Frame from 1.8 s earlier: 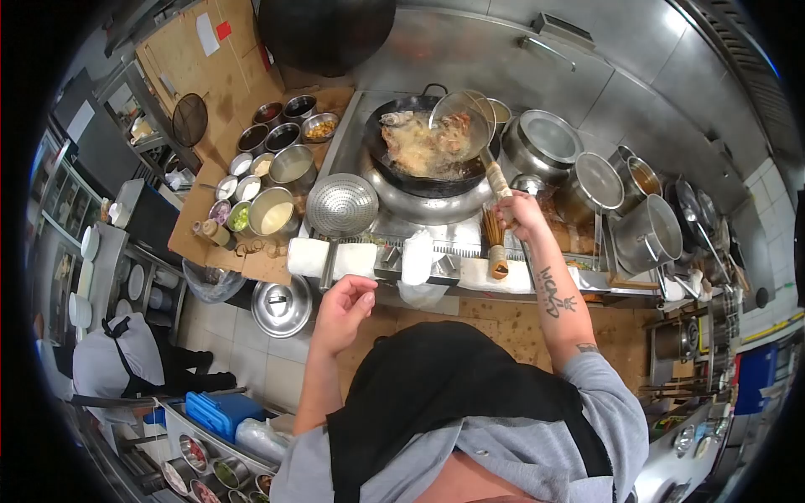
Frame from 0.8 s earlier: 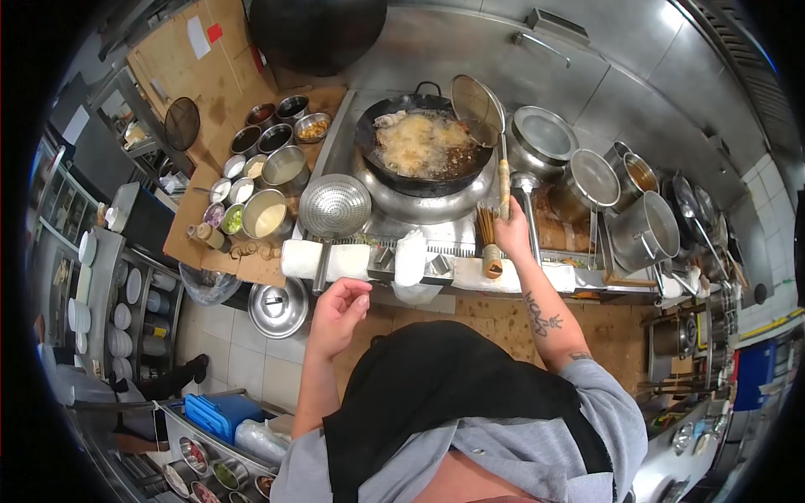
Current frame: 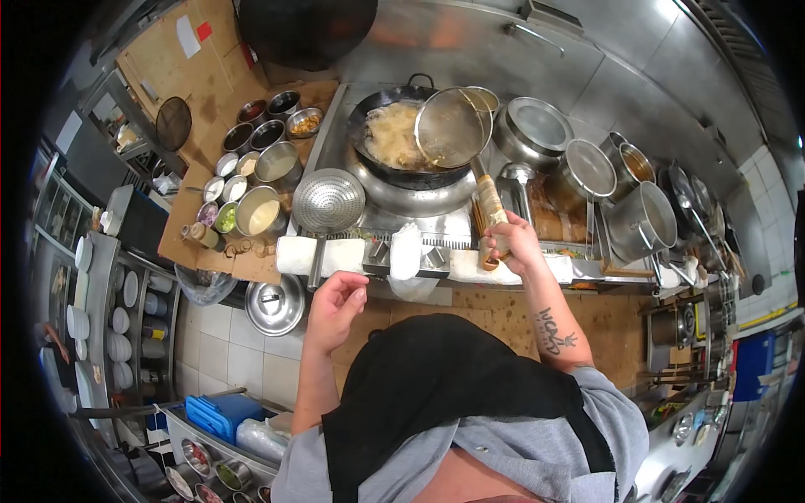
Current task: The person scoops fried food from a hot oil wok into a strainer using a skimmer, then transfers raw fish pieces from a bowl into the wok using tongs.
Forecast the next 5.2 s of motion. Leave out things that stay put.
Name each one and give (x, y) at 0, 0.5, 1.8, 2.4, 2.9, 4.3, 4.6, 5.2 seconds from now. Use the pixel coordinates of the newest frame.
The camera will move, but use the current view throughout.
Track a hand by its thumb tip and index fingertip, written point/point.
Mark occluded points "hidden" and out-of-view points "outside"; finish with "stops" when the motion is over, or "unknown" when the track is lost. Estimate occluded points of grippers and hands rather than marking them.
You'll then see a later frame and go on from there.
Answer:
wire mesh skimmer with wooden handle: (454, 130) (525, 80) (418, 128) (423, 125) (417, 134) stops
left hand: (365, 292)/(366, 282) (363, 295)/(363, 285) (368, 303)/(370, 293) (357, 318)/(355, 308) (342, 341)/(340, 333) (499, 276)/(495, 223) (463, 219)/(530, 225) (392, 203)/(471, 186)
right hand: (494, 229)/(492, 215) (533, 156)/(539, 147) (498, 222)/(491, 189) (479, 214)/(491, 192) (412, 238)/(405, 218) (481, 267)/(495, 231) (457, 286)/(490, 217) (430, 257)/(444, 235)

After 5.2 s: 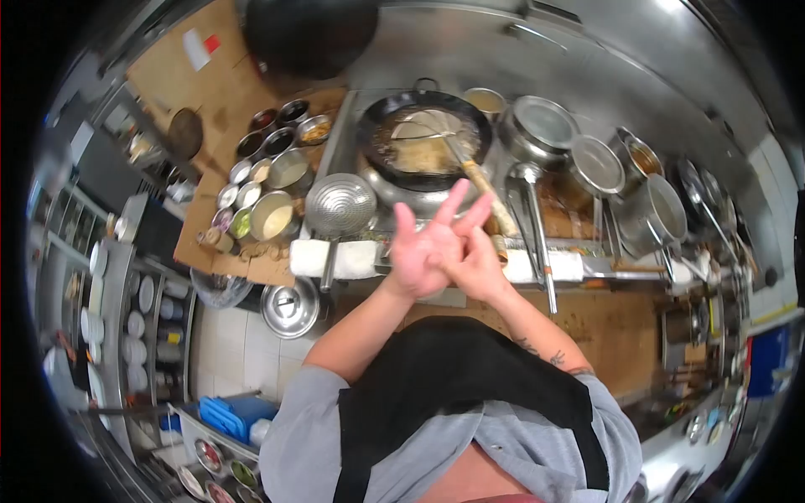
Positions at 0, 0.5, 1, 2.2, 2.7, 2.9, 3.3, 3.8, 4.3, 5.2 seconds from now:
left hand: (395, 201)/(470, 183) (466, 298)/(451, 233) (436, 234)/(438, 230) (283, 394)/(323, 310) (279, 435)/(292, 356) (287, 420)/(299, 341) (299, 393)/(324, 322) (362, 374)/(357, 321) (383, 331)/(392, 298) (408, 290)/(385, 233)
right hand: (434, 253)/(448, 232) (484, 219)/(484, 168) (426, 259)/(422, 205) (339, 354)/(307, 315) (334, 381)/(294, 358) (333, 374)/(304, 357) (338, 348)/(311, 316) (339, 361)/(305, 315) (356, 354)/(327, 309) (459, 265)/(454, 227)

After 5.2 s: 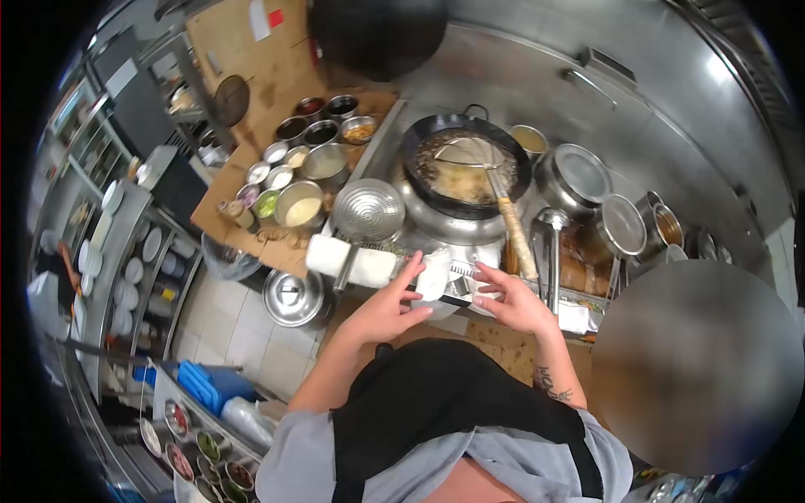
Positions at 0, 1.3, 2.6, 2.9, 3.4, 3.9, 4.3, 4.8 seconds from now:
left hand: (428, 314)/(417, 253) (488, 344)/(504, 317) (492, 326)/(492, 318) (512, 341)/(512, 335) (525, 358)/(529, 355) (536, 362)/(540, 357) (537, 361)/(540, 357) (548, 361)/(551, 355)
right hand: (480, 299)/(482, 262) (502, 334)/(510, 310) (497, 348)/(497, 314) (515, 360)/(518, 326) (521, 377)/(536, 344) (524, 370)/(532, 341) (530, 367)/(538, 338) (559, 367)/(561, 342)

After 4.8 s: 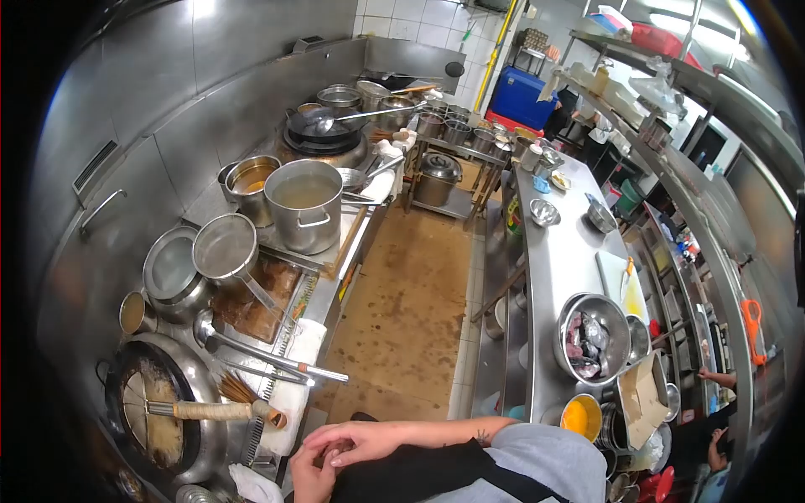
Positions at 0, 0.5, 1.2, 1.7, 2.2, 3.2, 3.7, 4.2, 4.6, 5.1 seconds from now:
left hand: (333, 452)/(327, 440) (345, 418)/(337, 407) (338, 457)/(330, 444) (443, 307)/(445, 301) (475, 201)/(478, 198) (486, 131)/(490, 130) (511, 124)/(514, 123) (512, 121)/(516, 121) (523, 147)/(526, 148) (508, 208)/(507, 210)
right hand: (337, 462)/(309, 448) (334, 424)/(308, 415) (309, 458)/(292, 446) (428, 305)/(414, 290) (462, 195)/(454, 190) (482, 124)/(480, 123) (506, 121)/(506, 118) (509, 115)/(510, 117) (525, 137)/(530, 143) (521, 194)/(528, 210)

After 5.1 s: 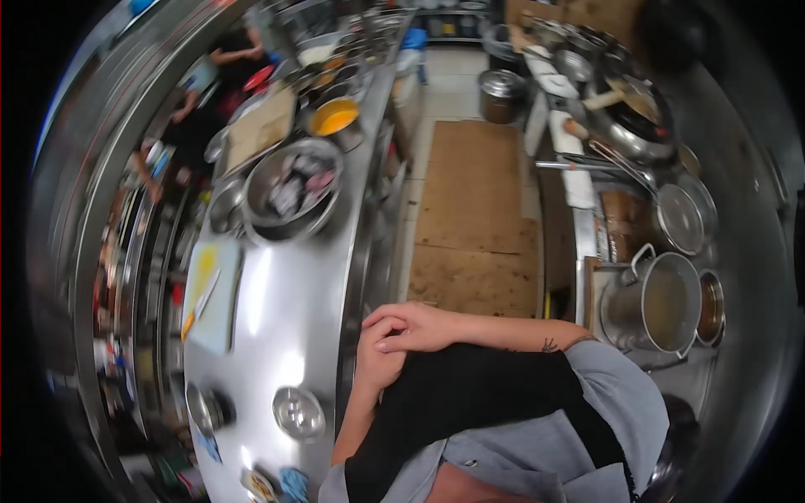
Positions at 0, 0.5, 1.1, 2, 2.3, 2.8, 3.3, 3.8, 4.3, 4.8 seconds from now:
wire mesh skimmer with wooden handle: (633, 96) (633, 96) (635, 83) (657, 106) (644, 95) (633, 89) (641, 93) (651, 66) (667, 95) (637, 87)
perforated steel strainer ladle: (572, 65) (572, 65) (572, 65) (572, 65) (572, 65) (569, 61) (587, 31) (623, 52) (614, 45) (580, 29)
fried food pieces: (626, 98) (626, 98) (626, 98) (626, 98) (626, 98) (619, 89) (622, 88) (637, 66) (621, 58) (584, 38)
left hand: (404, 335)/(407, 328) (466, 150)/(471, 146) (522, 74)/(527, 77) (534, 34)/(541, 38) (532, 38)/(534, 39) (539, 51)/(537, 53) (542, 24)/(545, 27) (589, 42)/(587, 42) (582, 34)/(581, 35) (548, 30)/(549, 31)
right hand: (381, 348)/(367, 326) (453, 136)/(450, 134) (585, 77)/(597, 77) (611, 81)/(615, 90) (603, 66)/(604, 74) (597, 61)/(597, 66) (603, 66)/(603, 71) (595, 42)/(603, 47) (608, 69)/(624, 76) (591, 62)/(599, 69)

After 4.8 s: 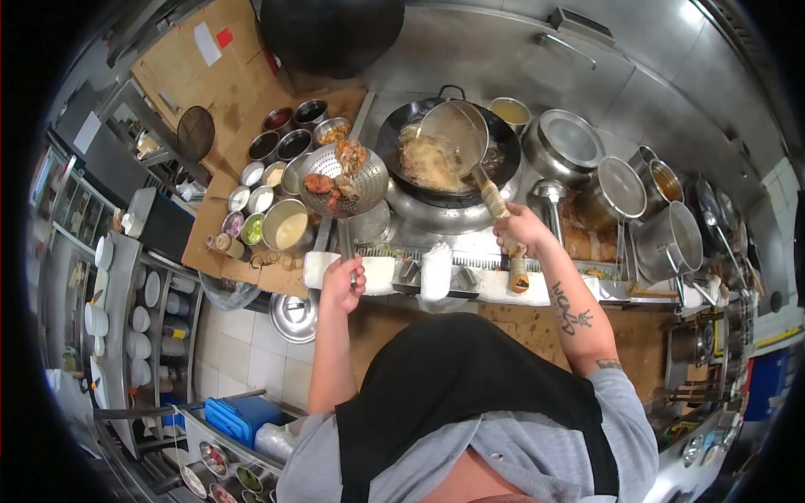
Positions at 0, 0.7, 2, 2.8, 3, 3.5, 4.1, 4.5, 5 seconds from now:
wire mesh skimmer with wooden handle: (454, 138) (412, 134) (464, 112) (397, 127) (367, 137) (353, 172) (612, 154) (669, 220) (665, 218)
perforated steel strainer ladle: (343, 180) (370, 197) (361, 216) (362, 218) (362, 218) (362, 218) (362, 218) (362, 218) hidden
fried food pieces: (337, 176) (373, 193) (361, 214) (361, 216) (361, 216) (361, 216) (361, 216) (361, 216) hidden
left hand: (359, 259)/(357, 258) (386, 268)/(383, 270) (342, 283)/(356, 289) (346, 350)/(352, 356) (349, 353)/(354, 359) (349, 373)/(351, 378) (411, 351)/(407, 354) (495, 328)/(494, 316) (505, 325)/(510, 307)
right hand: (497, 226)/(493, 211) (492, 244)/(484, 222) (496, 194)/(495, 181) (468, 220)/(463, 207) (451, 242)/(447, 220) (443, 284)/(442, 248) (618, 245)/(614, 232) (646, 264)/(631, 265) (602, 437)/(592, 430)

